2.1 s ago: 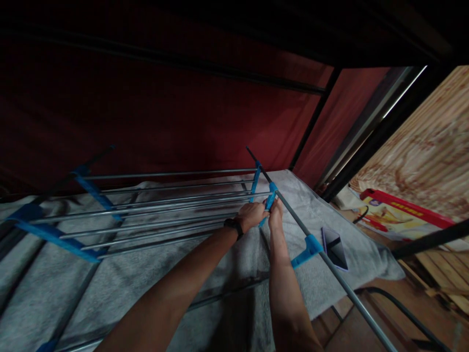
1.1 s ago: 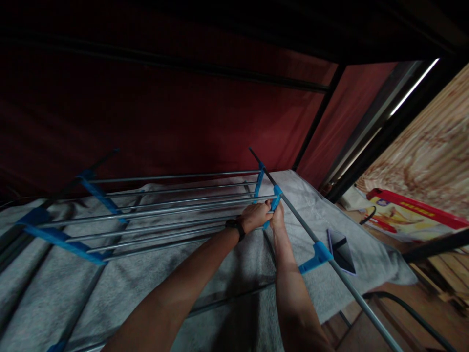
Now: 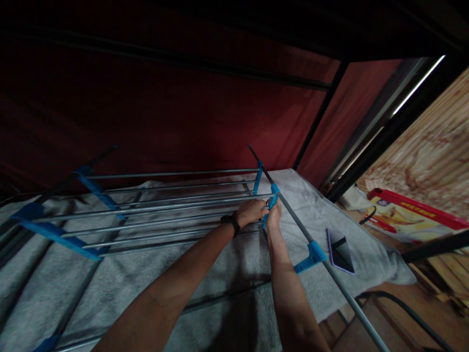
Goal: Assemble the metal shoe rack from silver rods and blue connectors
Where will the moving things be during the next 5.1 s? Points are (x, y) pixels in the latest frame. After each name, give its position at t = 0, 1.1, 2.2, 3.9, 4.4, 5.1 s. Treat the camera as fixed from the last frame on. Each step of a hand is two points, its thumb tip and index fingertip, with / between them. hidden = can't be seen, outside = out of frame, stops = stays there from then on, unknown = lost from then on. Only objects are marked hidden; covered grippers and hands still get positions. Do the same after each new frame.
left hand: (268, 212)/(265, 213) (266, 212)/(268, 210) (248, 225)/(255, 216) (237, 235)/(245, 230) stops

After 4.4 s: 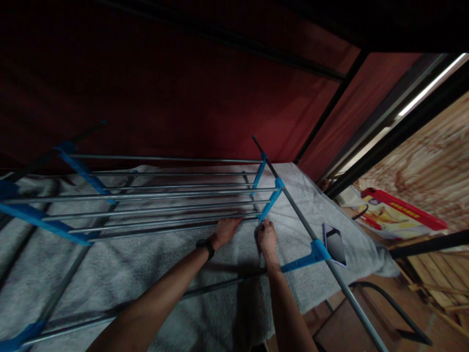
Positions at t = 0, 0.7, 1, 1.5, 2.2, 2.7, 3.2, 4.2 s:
left hand: (236, 226)/(244, 221) (235, 225)/(243, 220) (235, 226)/(244, 221) (240, 221)/(248, 215) (243, 217)/(249, 213) (243, 218)/(251, 211) (232, 228)/(241, 224) (237, 224)/(244, 221)

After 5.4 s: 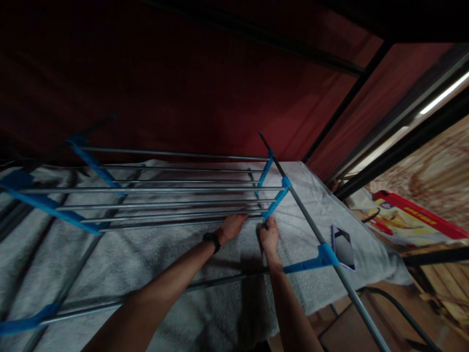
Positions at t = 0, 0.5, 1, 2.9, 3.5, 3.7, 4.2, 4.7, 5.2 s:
metal shoe rack with silver rods and blue connectors: (188, 216) (195, 222) (191, 215) (190, 216) (195, 218) (196, 222) (198, 223) (192, 218) (189, 217)

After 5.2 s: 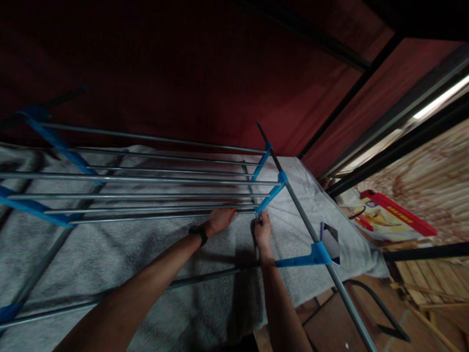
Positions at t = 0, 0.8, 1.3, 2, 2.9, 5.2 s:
left hand: (234, 214)/(235, 214) (235, 213)/(235, 216) (236, 214)/(235, 216) (242, 216)/(250, 207) (259, 207)/(258, 208) (250, 210)/(251, 210)

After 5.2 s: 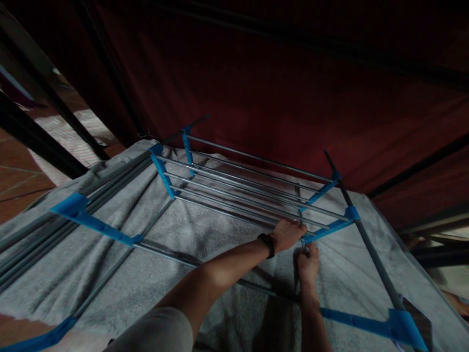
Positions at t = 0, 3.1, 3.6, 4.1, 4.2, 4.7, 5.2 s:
metal shoe rack with silver rods and blue connectors: (234, 215) (233, 207) (231, 205) (237, 207) stops
left hand: (301, 234)/(301, 234) (174, 192)/(173, 197) (175, 197)/(175, 201) (178, 204)/(175, 202) (178, 207)/(173, 204) (170, 220)/(169, 212) (167, 215)/(170, 208)
right hand: (303, 252)/(305, 241) (302, 240)/(302, 230) (299, 243)/(304, 229) (296, 248)/(297, 237) (295, 249)/(296, 238) (277, 264)/(277, 251) (278, 264)/(277, 252)

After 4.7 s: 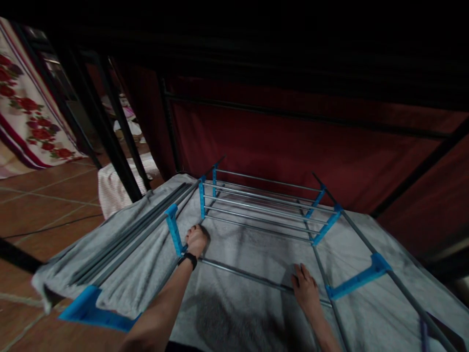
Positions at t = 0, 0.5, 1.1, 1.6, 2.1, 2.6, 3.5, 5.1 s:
left hand: (201, 235)/(200, 229) (200, 230)/(201, 225) (214, 267)/(215, 257) (206, 266)/(216, 259) (243, 274)/(247, 270) (260, 275)/(266, 273) (255, 273)/(268, 271) (262, 280)/(262, 278)
right hand: (295, 280)/(294, 268) (296, 278)/(294, 268) (282, 297)/(276, 285) (280, 294)/(275, 281) (318, 319)/(318, 300) (335, 309)/(333, 292) (332, 296)/(333, 289) (334, 309)/(336, 305)

